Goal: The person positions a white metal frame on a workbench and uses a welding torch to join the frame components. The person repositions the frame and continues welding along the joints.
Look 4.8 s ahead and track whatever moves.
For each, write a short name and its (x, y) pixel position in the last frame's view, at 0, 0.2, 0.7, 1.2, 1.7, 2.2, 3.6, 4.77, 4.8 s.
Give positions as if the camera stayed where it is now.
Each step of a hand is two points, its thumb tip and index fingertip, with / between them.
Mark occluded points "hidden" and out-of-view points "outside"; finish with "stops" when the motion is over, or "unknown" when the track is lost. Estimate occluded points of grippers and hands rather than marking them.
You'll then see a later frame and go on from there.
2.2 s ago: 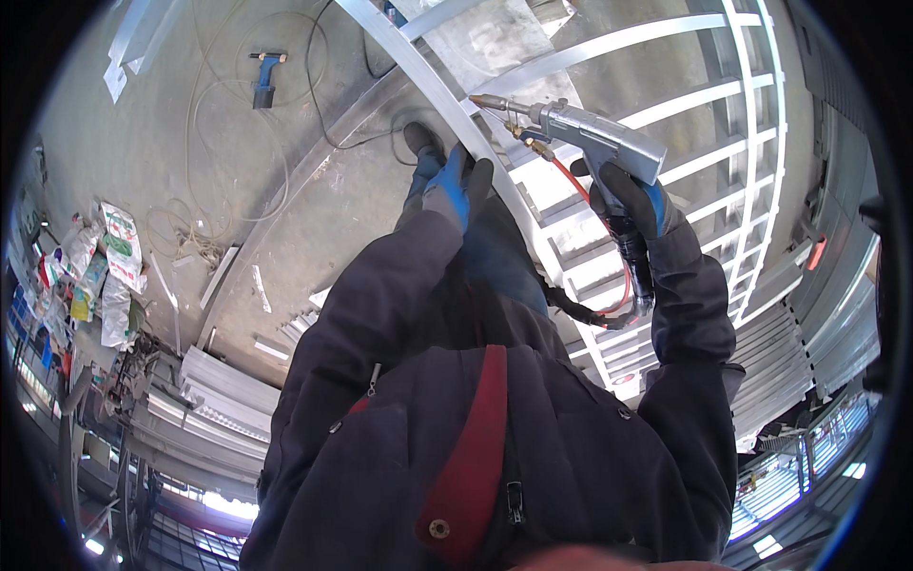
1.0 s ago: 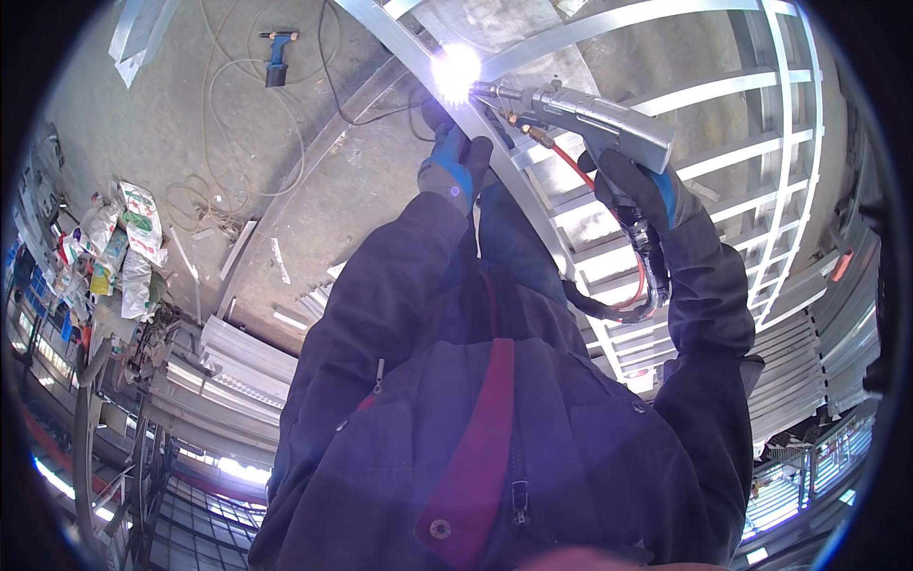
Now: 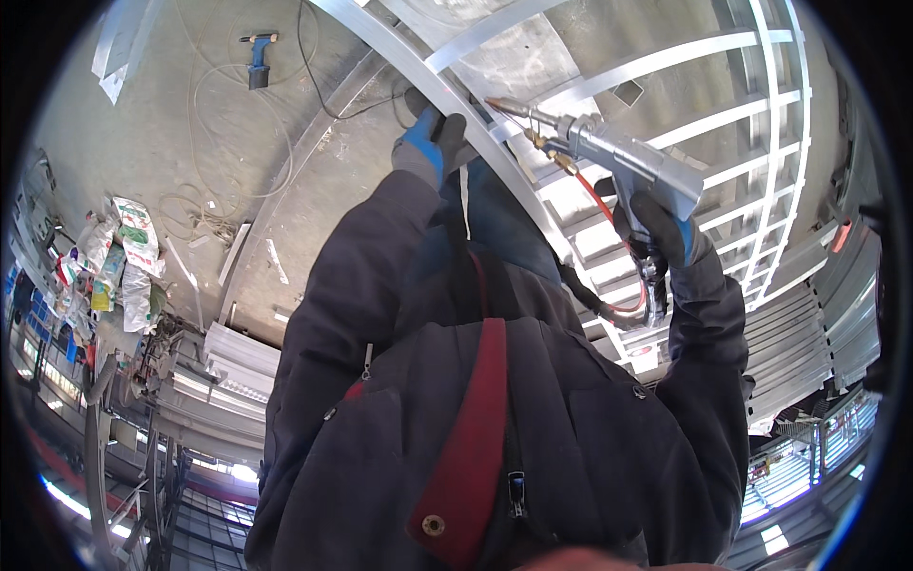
silver handheld welding torch: (635, 161) (630, 183) (617, 173) (614, 169) (613, 174) (615, 182) (484, 243) stops
left hand: (463, 122)/(454, 107) (461, 139)/(449, 121) (463, 155)/(448, 135) (463, 155)/(445, 131) (461, 154)/(447, 130) (464, 154)/(446, 132) (458, 161)/(449, 131) stops
right hand: (628, 199)/(605, 187) (628, 221)/(611, 204) (614, 209)/(598, 180) (613, 203)/(601, 187) (613, 209)/(599, 179) (616, 215)/(604, 205) (479, 282)/(504, 250) (466, 282)/(502, 256) (468, 281)/(502, 256)

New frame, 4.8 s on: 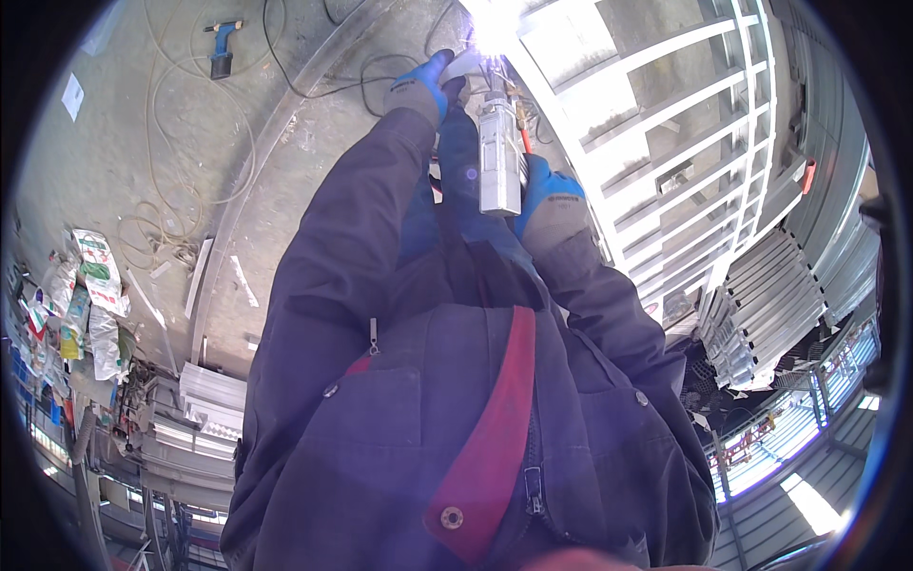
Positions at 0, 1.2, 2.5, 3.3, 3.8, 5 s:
silver handheld welding torch: (499, 150) (596, 195) (717, 229) (665, 130) (660, 124) (658, 123)
left hand: (460, 81)/(450, 59) (462, 78)/(449, 51) (460, 81)/(425, 63) (544, 145)/(533, 141) (548, 145)/(536, 147) (550, 143)/(543, 146)
right hand: (494, 199)/(529, 165) (573, 225)/(579, 200) (702, 250)/(684, 221) (673, 148)/(651, 153) (667, 144)/(646, 149) (666, 142)/(650, 154)

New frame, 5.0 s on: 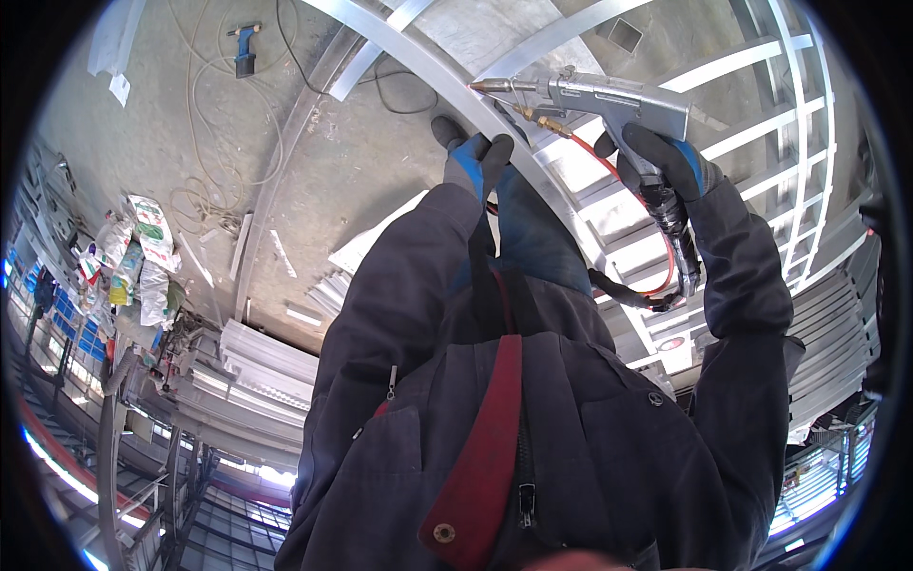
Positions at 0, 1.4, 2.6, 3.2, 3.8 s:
silver handheld welding torch: (618, 103) (630, 122) (675, 216) (655, 194) (656, 195)
left hand: (507, 141)/(507, 144) (508, 142)/(507, 144) (500, 124)/(489, 125) stops
right hand: (626, 131)/(612, 150) (635, 154)/(619, 167) (675, 240)/(654, 244) (656, 218)/(640, 226) (656, 218)/(641, 228)

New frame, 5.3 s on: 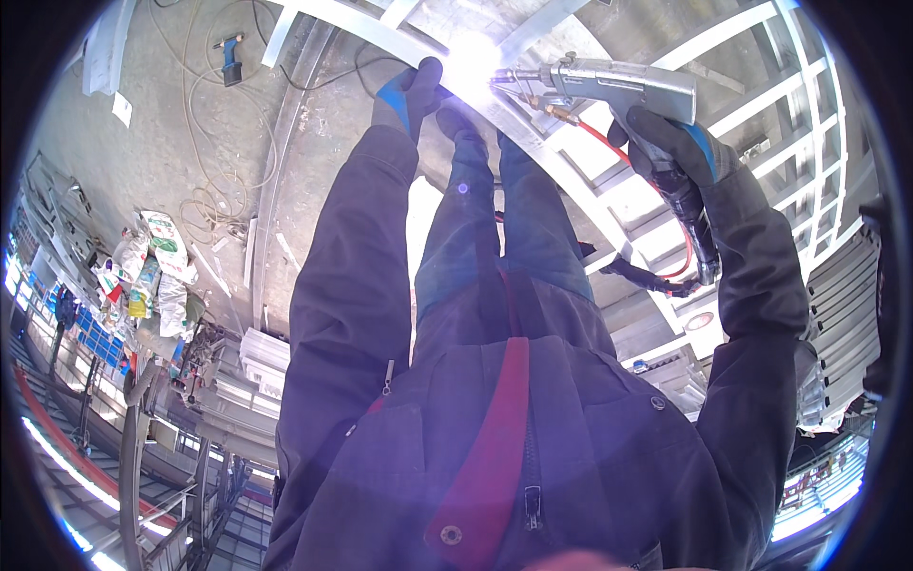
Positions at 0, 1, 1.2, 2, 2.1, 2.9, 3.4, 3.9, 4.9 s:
silver handheld welding torch: (625, 87) (689, 147) (695, 179) (674, 179) (674, 179) (672, 178) (675, 182) (685, 192) (700, 265)
left hand: (438, 62)/(439, 73) (432, 60)/(431, 70) (430, 60)/(426, 70) (430, 60)/(428, 70) (429, 61)/(429, 71) (429, 58)/(425, 70) (424, 58)/(423, 69) (421, 54)/(417, 65) (534, 126)/(524, 130)
right hand: (630, 110)/(624, 132) (684, 178)/(662, 177) (694, 212)/(672, 190) (673, 208)/(654, 189) (673, 209)/(653, 190) (670, 207)/(652, 185) (672, 213)/(656, 199) (682, 221)/(666, 210) (694, 286)/(675, 282)

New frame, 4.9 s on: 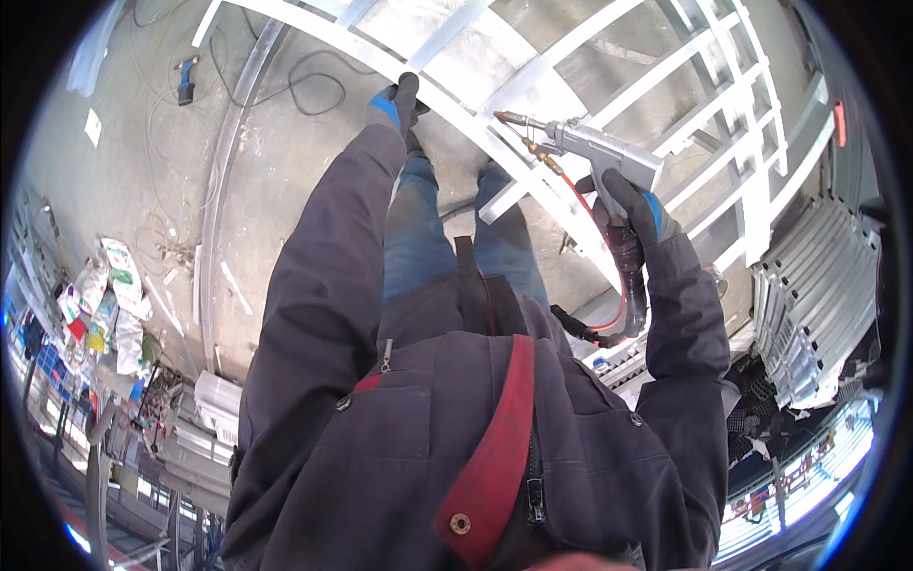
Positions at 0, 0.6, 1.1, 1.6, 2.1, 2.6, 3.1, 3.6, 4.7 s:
silver handheld welding torch: (608, 153) (593, 134) (594, 124) (596, 127) (600, 133) (641, 192) (636, 199) stops
left hand: (412, 75)/(413, 90) (405, 79)/(402, 89) (402, 86)/(396, 90) (406, 81)/(402, 89) (404, 83)/(399, 91) (403, 80)/(399, 91) (397, 76)/(394, 91) (393, 79)/(393, 91) (388, 78)/(384, 92)
right hand: (606, 174)/(586, 188) (594, 153)/(583, 170) (594, 144)/(593, 165) (598, 148)/(594, 168) (601, 153)/(599, 173) (643, 216)/(625, 207) (638, 218)/(621, 210) (634, 217)/(618, 204) (631, 223)/(620, 221)

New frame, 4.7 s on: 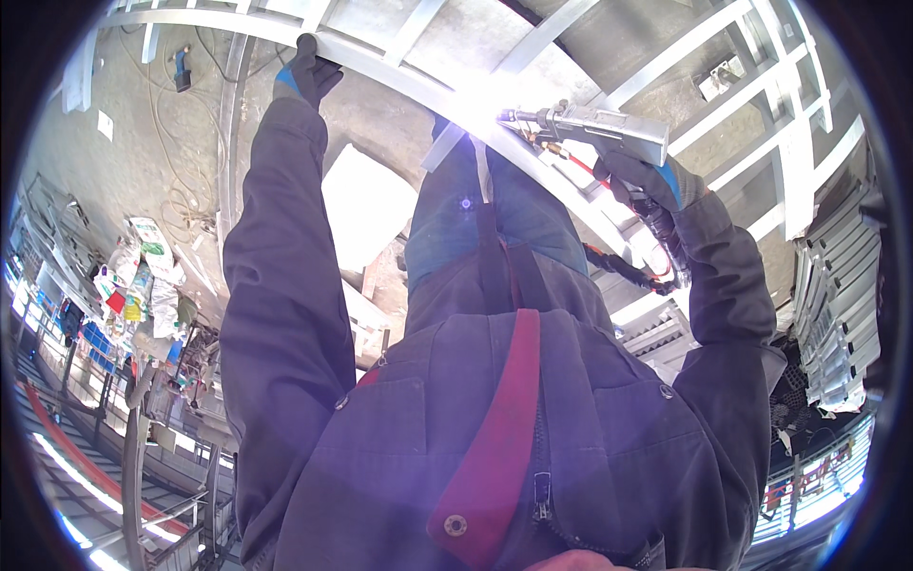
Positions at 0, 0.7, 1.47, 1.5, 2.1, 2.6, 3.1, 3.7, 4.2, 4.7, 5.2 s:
silver handheld welding torch: (609, 133) (513, 254) (497, 220) (498, 220) (499, 219) (500, 220) (505, 224) (597, 283) (700, 239) (660, 190) (657, 178)
left hand: (309, 40)/(322, 51) (320, 28)/(332, 35) (404, 23)/(407, 43) (404, 23)/(407, 43) (397, 28)/(400, 48) (398, 30)/(403, 43) (404, 30)/(406, 51) (392, 37)/(393, 47) (387, 45)/(390, 61) (396, 57)/(396, 68) (402, 58)/(402, 70)
right hand: (607, 163)/(597, 161) (523, 287)/(530, 247) (506, 259)/(516, 223) (506, 259)/(516, 222) (508, 254)/(522, 226) (511, 256)/(524, 230) (515, 261)/(528, 237) (587, 306)/(586, 289) (699, 252)/(669, 262) (661, 210)/(641, 198) (654, 200)/(641, 205)

